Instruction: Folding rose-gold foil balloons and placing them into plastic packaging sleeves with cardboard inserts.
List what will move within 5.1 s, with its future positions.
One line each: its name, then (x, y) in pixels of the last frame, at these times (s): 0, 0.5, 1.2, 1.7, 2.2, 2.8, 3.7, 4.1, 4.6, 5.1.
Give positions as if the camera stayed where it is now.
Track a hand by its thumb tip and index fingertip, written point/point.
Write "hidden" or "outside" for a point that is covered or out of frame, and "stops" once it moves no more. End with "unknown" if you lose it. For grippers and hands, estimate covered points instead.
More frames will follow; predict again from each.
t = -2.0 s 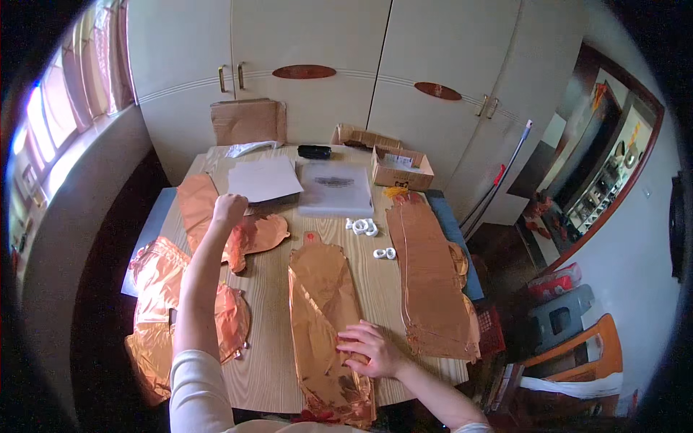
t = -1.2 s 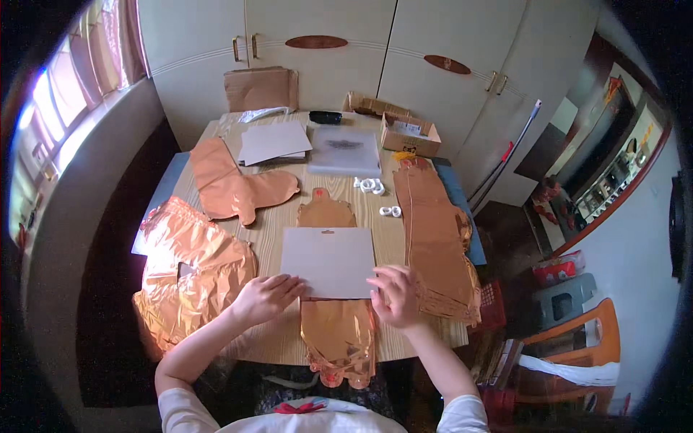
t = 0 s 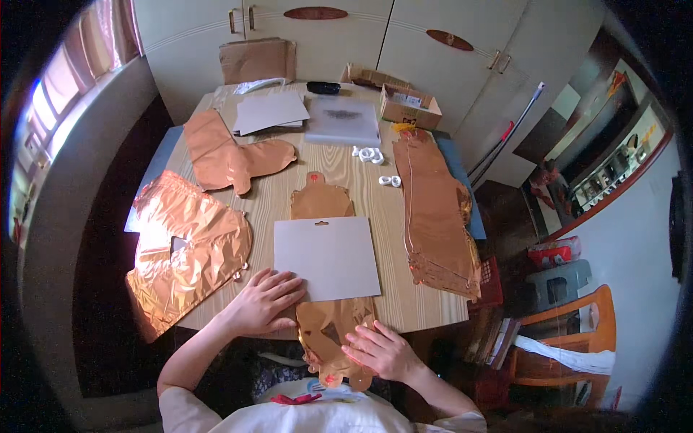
folded rose-gold foil balloon bundle: (331, 305) (330, 314) (330, 314) (330, 315) (332, 316) (333, 286) (327, 266) stops
left hand: (297, 324)/(302, 290) (297, 347)/(303, 301) (296, 350)/(304, 304) (295, 344)/(304, 307) (299, 330)/(306, 309) (297, 311)/(295, 304) (300, 294)/(294, 291) (292, 294)/(288, 286) (349, 352)/(346, 300) (341, 352)/(347, 301)
right hand: (359, 358)/(346, 347) (379, 355)/(364, 316) (373, 336)/(365, 295) (372, 338)/(364, 296) (366, 322)/(360, 299) (363, 309)/(370, 298) (354, 289)/(368, 285) (355, 289)/(364, 268) (356, 288)/(363, 268) (353, 278)/(366, 251)

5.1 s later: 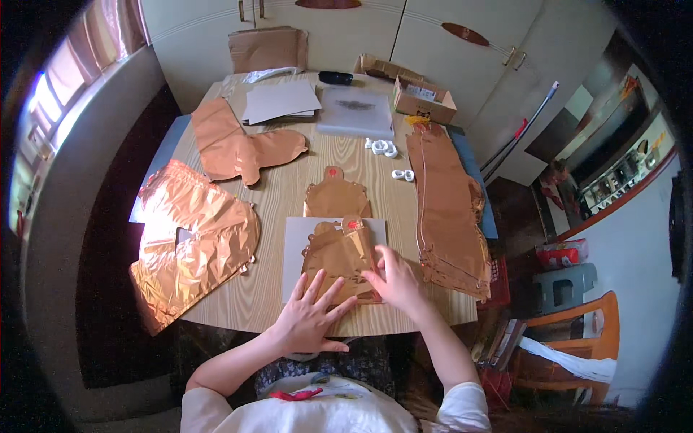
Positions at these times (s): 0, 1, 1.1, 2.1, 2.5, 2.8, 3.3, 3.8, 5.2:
folded rose-gold foil balloon bundle: (338, 255) (340, 253) (339, 253) (337, 253) (336, 266) (337, 272) stops
right hand: (363, 274)/(377, 247) (358, 235)/(363, 216) (356, 236)/(359, 217) (349, 276)/(361, 236) (349, 295)/(364, 249) (348, 303)/(364, 258) (348, 301)/(365, 257) unknown

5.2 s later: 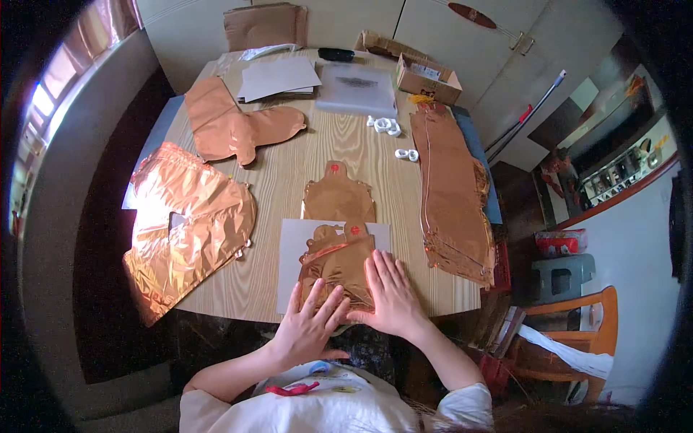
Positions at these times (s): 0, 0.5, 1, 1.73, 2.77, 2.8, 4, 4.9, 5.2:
gray cardboard insert with hang slot: (335, 266) (335, 266) (335, 266) (335, 266) (335, 266) (335, 266) (400, 189) (397, 206) (397, 206)
left hand: (347, 354)/(348, 300) (345, 353)/(344, 299) (337, 351)/(333, 296) (337, 349)/(333, 296) (336, 349)/(334, 296) stops
right hand: (350, 315)/(370, 256) (362, 313)/(379, 253) (368, 297)/(379, 256) (373, 292)/(381, 259) (360, 294)/(358, 266) (353, 299)/(351, 270) (456, 180)/(457, 172) (309, 220)/(314, 216) (307, 219)/(312, 217)

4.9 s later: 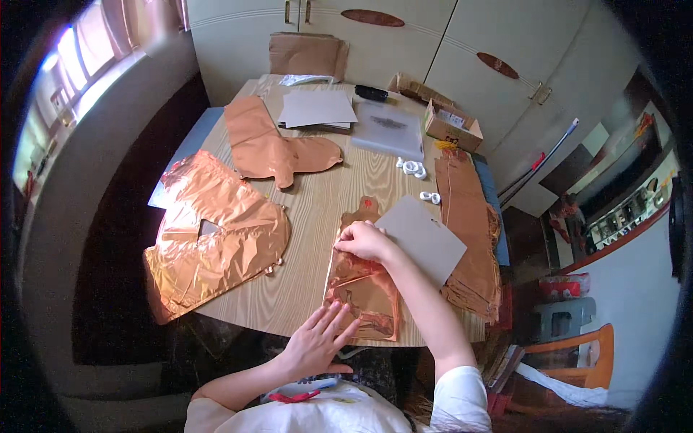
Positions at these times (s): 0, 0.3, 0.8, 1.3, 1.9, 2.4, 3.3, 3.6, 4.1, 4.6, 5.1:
gray cardboard insert with hang slot: (420, 240) (420, 240) (420, 240) (420, 240) (420, 240) (423, 239) (405, 248) (357, 325) (351, 322) (357, 310) (357, 308)
folded rose-gold foil balloon bundle: (361, 278) (360, 279) (359, 280) (358, 281) (359, 279) (363, 273) (365, 286) (366, 258) (366, 258) (362, 250) (364, 249)
right hand: (335, 247)/(339, 245) (334, 246)/(337, 245) (329, 245)/(337, 244) (325, 262)/(337, 233) (328, 252)/(347, 208) (357, 220)/(377, 192) (429, 285)/(430, 270) (384, 367)/(378, 354) (383, 300)/(389, 284) (378, 266)/(391, 249) (377, 236)/(394, 210)

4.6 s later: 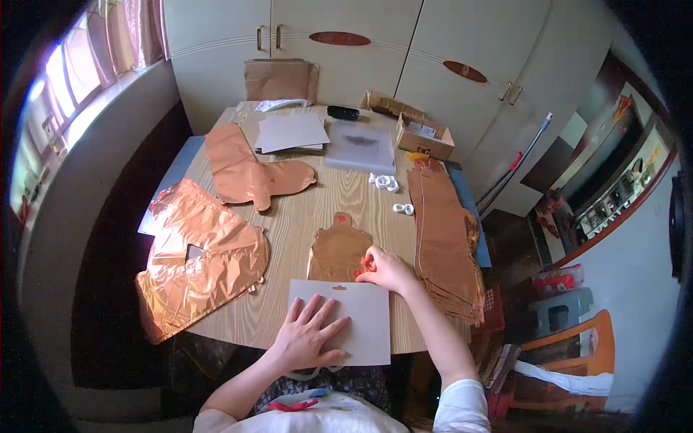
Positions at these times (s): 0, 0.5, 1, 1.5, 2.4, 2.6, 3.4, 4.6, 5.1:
gray cardboard insert with hang slot: (339, 323) (340, 321) (340, 321) (340, 321) (340, 321) (340, 321) (336, 339) stops
folded rose-gold foil balloon bundle: (340, 265) (343, 264) (343, 261) (345, 263) (343, 257) (345, 260) (341, 318) (334, 324) (342, 317)
right hand: (358, 279)/(369, 262) (354, 251)/(370, 224) (359, 249)/(361, 247) (362, 282)/(374, 262) (361, 284)/(373, 282) (364, 281)/(369, 273) (364, 299)/(363, 296) (368, 324)/(362, 315) (373, 324)/(364, 315)

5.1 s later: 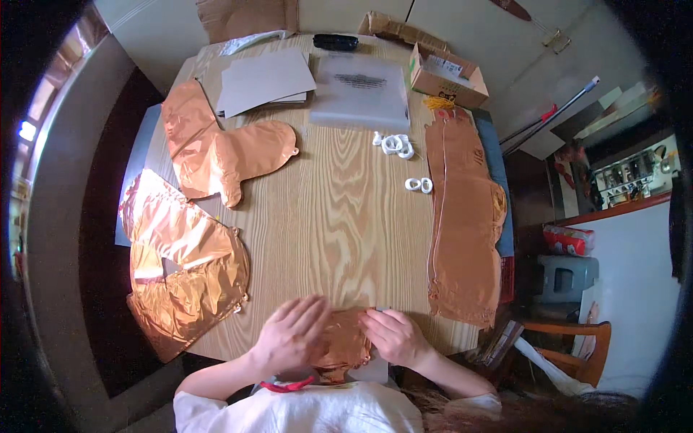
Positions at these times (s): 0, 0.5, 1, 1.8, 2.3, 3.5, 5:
gray cardboard insert with hang slot: (335, 352) (332, 348) (332, 348) (332, 345) (332, 340) (335, 344) (332, 323)
folded rose-gold foil balloon bundle: (339, 342) (337, 344) (335, 341) (328, 336) (332, 340) (338, 342) (334, 321)
left hand: (324, 341)/(325, 307) (340, 352)/(344, 310) (328, 361)/(324, 312) (313, 351)/(292, 295) (356, 329)/(365, 287) (349, 330)/(371, 304) (341, 298)/(364, 270)
right hand: (374, 334)/(365, 322) (353, 334)/(353, 309) (348, 349)/(354, 312) (346, 350)/(360, 305) (348, 347)/(361, 301) (370, 325)/(374, 316) (339, 351)/(342, 319)

